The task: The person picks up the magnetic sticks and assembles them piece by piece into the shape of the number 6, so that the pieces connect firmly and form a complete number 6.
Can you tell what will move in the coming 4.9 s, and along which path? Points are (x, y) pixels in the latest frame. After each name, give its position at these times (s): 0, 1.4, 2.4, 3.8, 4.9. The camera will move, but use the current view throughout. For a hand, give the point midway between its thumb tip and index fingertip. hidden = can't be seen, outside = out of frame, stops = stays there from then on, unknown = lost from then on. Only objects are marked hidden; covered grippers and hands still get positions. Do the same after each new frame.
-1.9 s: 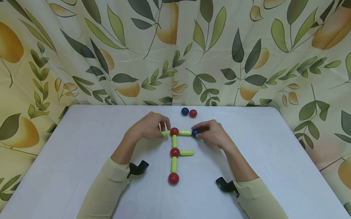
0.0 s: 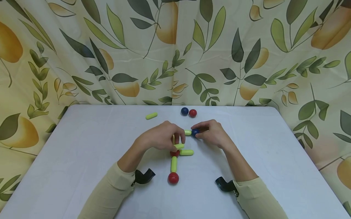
yellow-green magnetic stick: (178, 147) (188, 168) (188, 177) stops
left hand: (187, 148) (197, 169) (197, 178) stops

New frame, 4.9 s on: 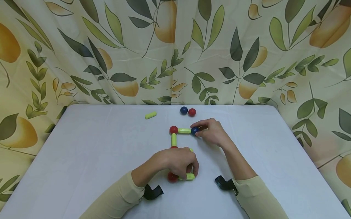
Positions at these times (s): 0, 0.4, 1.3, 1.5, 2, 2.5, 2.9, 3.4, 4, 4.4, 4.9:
red magnetic ball: (192, 112) (192, 112) (192, 112) (192, 112) (192, 112) (192, 112) (192, 112) (192, 112) (193, 115) (194, 118) (198, 121)
left hand: (197, 178) (197, 174) (183, 129) (182, 127) (182, 130) stops
right hand: (200, 130) (200, 130) (200, 130) (200, 130) (200, 130) (200, 130) (201, 127) (199, 111) (197, 114) (199, 117) (203, 120)

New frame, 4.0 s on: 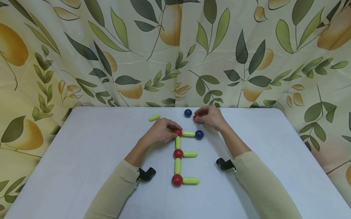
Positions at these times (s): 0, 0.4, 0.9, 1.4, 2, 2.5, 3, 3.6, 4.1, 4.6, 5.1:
red magnetic ball: (197, 117) (199, 121) (203, 124) (204, 134) (202, 149) (202, 152) (202, 153) (202, 152) (199, 152) (200, 150) (200, 150)
right hand: (201, 116) (203, 119) (207, 123) (208, 134) (204, 151) (204, 155) (203, 156) (203, 156) (201, 155) (201, 153) (201, 153)

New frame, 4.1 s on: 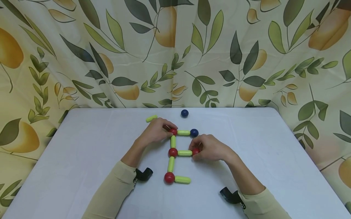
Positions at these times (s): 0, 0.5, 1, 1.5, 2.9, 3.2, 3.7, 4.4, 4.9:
yellow-green magnetic stick: (151, 119) (151, 119) (151, 119) (151, 119) (151, 119) (152, 119) (152, 120) (158, 125) (174, 137)
left hand: (181, 132) (181, 131) (181, 132) (181, 132) (161, 118) (161, 119) (161, 120) (167, 123) (182, 135)
right hand: (197, 155) (198, 153) (198, 152) (198, 153) (201, 130) stops

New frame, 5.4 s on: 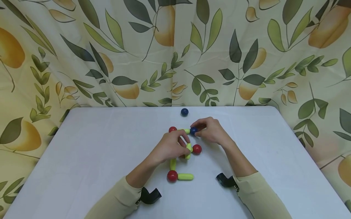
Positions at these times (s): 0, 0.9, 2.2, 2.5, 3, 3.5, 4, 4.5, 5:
yellow-green magnetic stick: (188, 151) (198, 164) stops
left hand: (196, 148) (205, 161) (205, 162) (204, 163) (201, 157) (180, 132) stops

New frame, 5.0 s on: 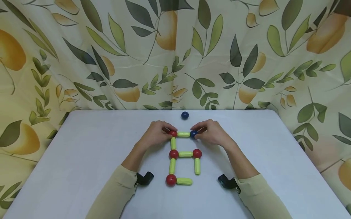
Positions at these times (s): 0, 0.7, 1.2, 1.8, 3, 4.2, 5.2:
blue magnetic ball: (185, 116) (185, 116) (186, 116) (191, 118) (202, 141) (200, 175) (198, 179)
right hand: (199, 133) (193, 113) (190, 117) (195, 118) (207, 141) (204, 178) (201, 180)

